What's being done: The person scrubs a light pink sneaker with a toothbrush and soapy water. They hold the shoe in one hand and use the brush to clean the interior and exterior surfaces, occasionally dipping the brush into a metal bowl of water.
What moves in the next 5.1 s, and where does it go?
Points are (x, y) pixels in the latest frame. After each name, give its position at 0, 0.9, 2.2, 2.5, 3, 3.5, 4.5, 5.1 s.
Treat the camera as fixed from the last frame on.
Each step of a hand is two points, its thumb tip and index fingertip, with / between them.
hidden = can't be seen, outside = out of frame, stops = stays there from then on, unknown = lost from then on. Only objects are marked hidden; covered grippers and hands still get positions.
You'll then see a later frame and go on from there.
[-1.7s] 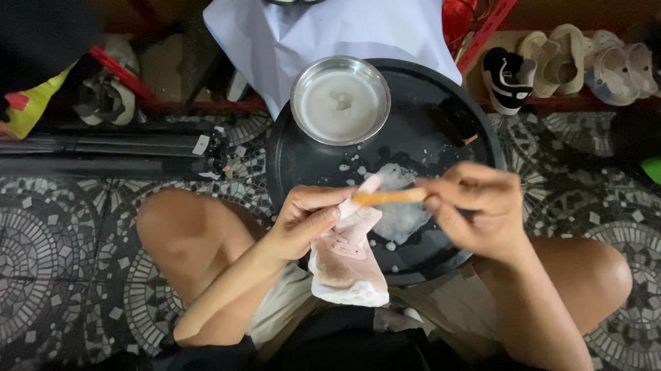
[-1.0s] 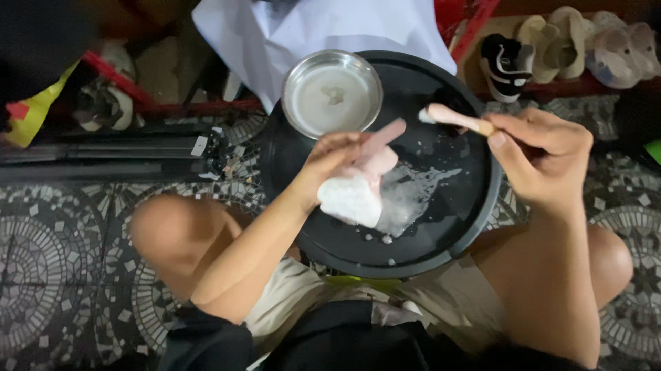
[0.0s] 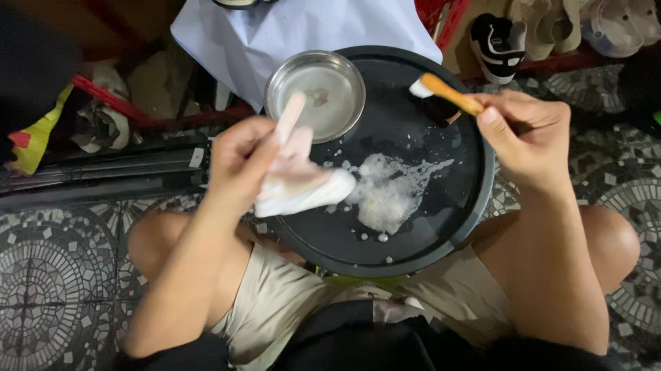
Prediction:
light pink sneaker: (297, 180) (336, 120) (359, 192) (357, 191) (356, 192) (354, 189) (350, 182) (348, 191)
wooden toothbrush: (454, 97) (504, 59) (404, 139) (406, 136) (410, 125) (405, 127) (376, 151) (382, 147)
left hand: (280, 137)/(286, 141) (312, 78)/(313, 88) (350, 153)/(359, 146) (348, 152)/(356, 145) (343, 150)/(353, 143) (340, 149)/(348, 142) (332, 138)/(342, 136) (335, 147)/(342, 145)
right hand: (482, 109)/(470, 96) (520, 79)/(506, 114) (430, 140)/(429, 132) (437, 135)/(436, 127) (437, 125)/(441, 115) (432, 126)/(433, 119) (403, 149)/(402, 142) (407, 147)/(407, 146)

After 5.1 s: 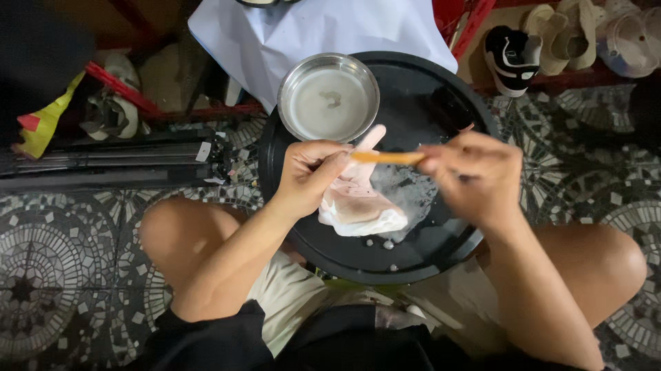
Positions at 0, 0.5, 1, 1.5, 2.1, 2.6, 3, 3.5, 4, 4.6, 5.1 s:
light pink sneaker: (357, 200) (358, 197) (356, 200) (362, 192) (350, 161) (374, 182) (391, 190) (426, 145) (400, 125) (377, 147) (366, 147)
wooden toothbrush: (393, 158) (388, 164) (389, 168) (397, 157) (486, 36) (401, 97) (400, 106) (514, 74) (540, 65) (503, 100) (458, 131)
left hand: (347, 155)/(354, 153) (343, 153)/(353, 150) (347, 155)/(357, 151) (349, 143)/(361, 138) (319, 117)/(330, 132) (319, 191)/(325, 187) (351, 191)/(366, 187) (360, 159)/(364, 96) (371, 143)/(354, 97) (385, 176)/(354, 116) (352, 152)/(340, 107)
right hand: (419, 159)/(419, 158) (417, 164)/(416, 161) (414, 162)/(417, 157) (423, 153)/(424, 152) (518, 65)/(508, 101) (419, 150)/(406, 156) (418, 156)/(385, 159) (436, 171)/(452, 119) (443, 155)/(480, 123) (429, 168)/(466, 154) (479, 159)/(471, 136)

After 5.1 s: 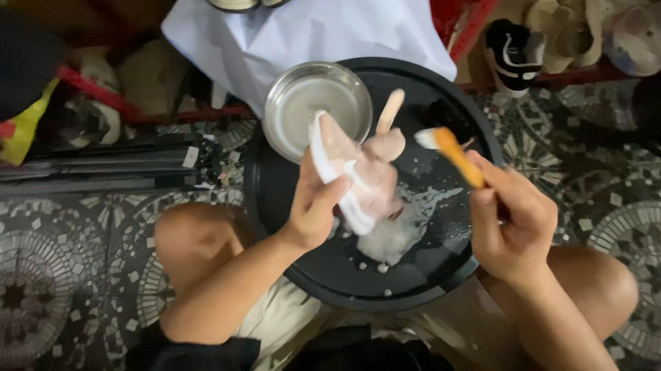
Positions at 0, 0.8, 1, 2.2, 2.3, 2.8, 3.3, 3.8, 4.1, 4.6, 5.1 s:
light pink sneaker: (356, 173) (318, 142) (334, 149) (317, 145) (328, 150) (328, 149) (335, 157) (349, 151) (366, 181) (363, 171) (370, 186)
wooden toothbrush: (458, 157) (380, 180) (374, 184) (373, 190) (380, 190) (396, 185) (369, 196) (349, 230) (353, 255) (373, 245) (379, 240)
left hand: (341, 180)/(328, 129) (322, 170)/(311, 124) (323, 170)/(316, 120) (300, 163)/(319, 115) (311, 164)/(336, 120) (323, 158)/(338, 117) (304, 154)/(340, 118) (321, 142)/(363, 142) (354, 156)/(393, 187) (345, 151)/(386, 168) (330, 182)/(376, 203)
right hand: (479, 190)/(471, 163) (423, 201)/(406, 184) (421, 202)/(400, 186) (426, 203)/(403, 189) (428, 201)/(405, 189) (441, 195)/(422, 184) (420, 217)/(399, 202) (387, 239)/(380, 235) (393, 255)/(388, 253) (403, 248)/(401, 242) (407, 244)/(412, 237)

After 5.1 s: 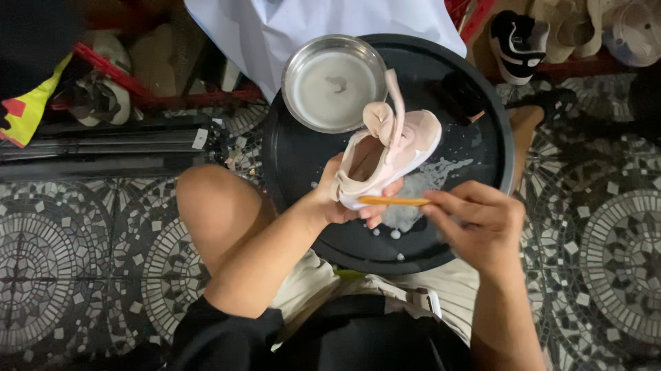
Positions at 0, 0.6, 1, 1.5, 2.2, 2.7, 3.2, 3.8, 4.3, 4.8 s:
light pink sneaker: (387, 155) (386, 164) (388, 165) (390, 173) (382, 172) (385, 171) (380, 149) (386, 141) (374, 145) (388, 153)
wooden toothbrush: (399, 201) (405, 204) (443, 185) (418, 203) (441, 201) (417, 212) (423, 211) (429, 205) (450, 201) (435, 204)
left hand: (349, 150)/(393, 172) (365, 143)/(406, 124) (351, 124)/(375, 208) (377, 137)/(389, 191) (351, 154)/(389, 150) (351, 131)/(429, 182) (360, 143)/(417, 152) (361, 155)/(414, 155) (381, 172)/(398, 152) (387, 189)/(397, 164)
right hand: (425, 204)/(430, 197) (444, 203)/(447, 201) (464, 199)/(463, 190) (450, 212)/(451, 210) (461, 213)/(460, 208) (452, 217)/(446, 214) (445, 222)/(446, 213) (451, 217)/(455, 210) (473, 213)/(471, 208) (466, 214)/(462, 211)

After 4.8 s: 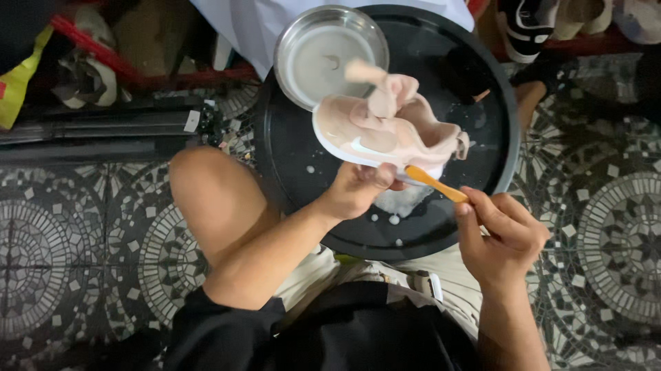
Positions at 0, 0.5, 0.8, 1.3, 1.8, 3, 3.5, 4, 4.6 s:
light pink sneaker: (389, 133) (381, 136) (382, 135) (383, 142) (376, 135) (388, 166) (389, 169) (382, 156) (392, 170)
wooden toothbrush: (439, 187) (450, 193) (448, 191) (439, 192) (447, 189) (393, 207) (400, 217) (406, 213) (425, 210)
left hand: (388, 171)/(399, 146) (394, 172)/(402, 161) (393, 173)/(403, 160) (401, 183)/(411, 160) (393, 174)/(404, 143) (415, 160)/(391, 132) (370, 146)/(381, 130) (359, 126)/(361, 133) (374, 150)/(373, 162)
right hand: (471, 196)/(466, 193) (467, 201)/(470, 197) (466, 201)/(467, 198) (460, 200)/(463, 195) (466, 200)/(469, 194) (420, 214)/(422, 208) (418, 231)/(417, 217) (429, 231)/(423, 219) (452, 227)/(453, 217)

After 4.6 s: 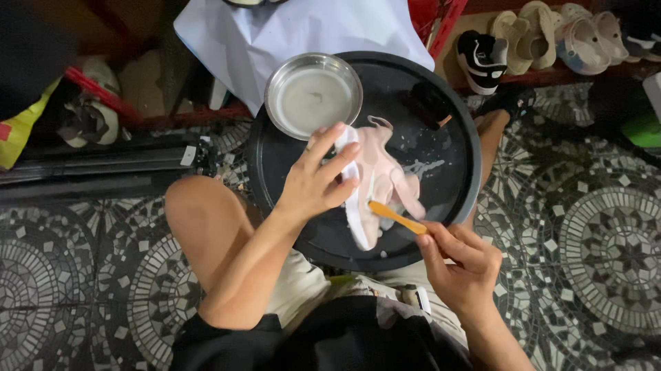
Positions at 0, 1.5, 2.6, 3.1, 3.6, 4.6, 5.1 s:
light pink sneaker: (369, 182) (367, 184) (370, 205) (362, 196) (349, 155) (382, 203) (378, 207)
wooden toothbrush: (401, 218) (423, 240) (442, 229) (425, 249) (452, 221) (457, 219) (452, 214)
left hand: (352, 166)/(351, 176) (351, 172)/(348, 172) (356, 182)/(378, 161) (364, 185)/(369, 160) (344, 188)/(360, 173) (365, 194)/(422, 197) (372, 189)/(386, 219)
right hand: (426, 232)/(426, 223) (453, 253)/(452, 237) (469, 241)/(474, 231) (460, 255)/(464, 247) (481, 237)/(490, 219) (487, 225)/(493, 226) (488, 221)/(495, 216)

